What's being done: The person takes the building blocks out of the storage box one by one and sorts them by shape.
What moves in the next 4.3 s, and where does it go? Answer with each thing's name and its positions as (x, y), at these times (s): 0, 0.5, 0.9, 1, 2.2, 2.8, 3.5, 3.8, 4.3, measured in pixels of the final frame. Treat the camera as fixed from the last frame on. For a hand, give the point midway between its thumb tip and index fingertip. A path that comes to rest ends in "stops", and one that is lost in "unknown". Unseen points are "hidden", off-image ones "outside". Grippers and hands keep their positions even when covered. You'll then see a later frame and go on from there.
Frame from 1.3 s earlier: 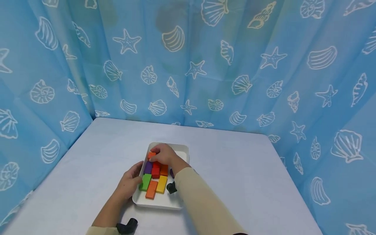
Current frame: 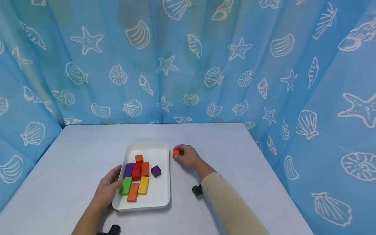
orange cube block: (139, 159) (139, 159) (139, 159) (139, 159) (139, 158) (155, 148) (187, 151) stops
right hand: (178, 151) (178, 151) (173, 143) (170, 142) (142, 155) (158, 147) (188, 148) (188, 151) (188, 152)

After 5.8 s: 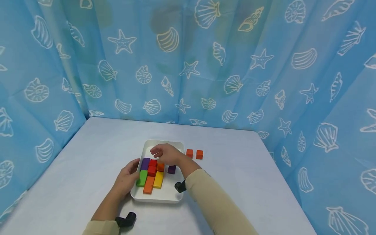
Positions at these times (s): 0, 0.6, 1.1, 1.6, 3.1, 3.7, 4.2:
red cube block: (153, 163) (153, 165) (158, 157) (188, 150) (209, 155) stops
right hand: (158, 155) (157, 164) (163, 157) (190, 150) (210, 151) (188, 145) (159, 147)

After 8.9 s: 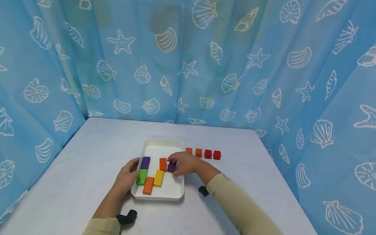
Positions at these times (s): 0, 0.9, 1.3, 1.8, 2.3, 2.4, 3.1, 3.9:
purple cube block: (172, 167) (170, 162) (180, 157) (199, 154) (225, 151) (228, 152) (228, 155) hidden
right hand: (173, 166) (171, 162) (181, 158) (200, 153) (225, 150) (227, 151) (228, 154) (218, 148)

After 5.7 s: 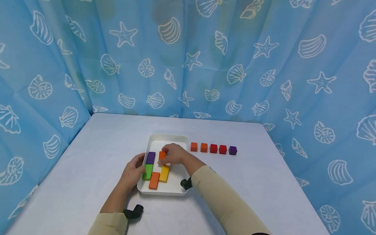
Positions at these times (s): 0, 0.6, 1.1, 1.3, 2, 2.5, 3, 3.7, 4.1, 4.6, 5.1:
orange rectangular block: (162, 157) (162, 153) (172, 150) (188, 148) (195, 167) stops
orange rectangular block: (154, 181) (154, 181) (154, 181) (154, 181) (154, 181) (154, 181) (154, 181) (154, 181) (154, 178) (155, 175) (169, 169)
right hand: (164, 156) (165, 153) (174, 150) (189, 149) (195, 168) (196, 169) (195, 159) (162, 165) (157, 176) (159, 174) (171, 168)

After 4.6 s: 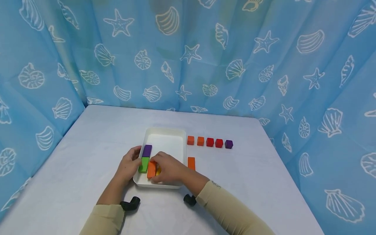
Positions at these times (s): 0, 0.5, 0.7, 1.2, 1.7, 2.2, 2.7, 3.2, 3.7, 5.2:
orange rectangular block: (152, 170) (166, 164) (172, 163) (195, 161) (201, 164) (203, 165) (203, 165) (203, 163) (203, 163) hidden
yellow rectangular block: (158, 172) (158, 172) (158, 172) (158, 172) (158, 172) (158, 172) (158, 172) (158, 172) (158, 172) (191, 160)
right hand: (155, 169) (167, 164) (175, 162) (196, 160) (202, 163) (204, 164) (205, 164) (198, 156) (167, 160) (191, 161)

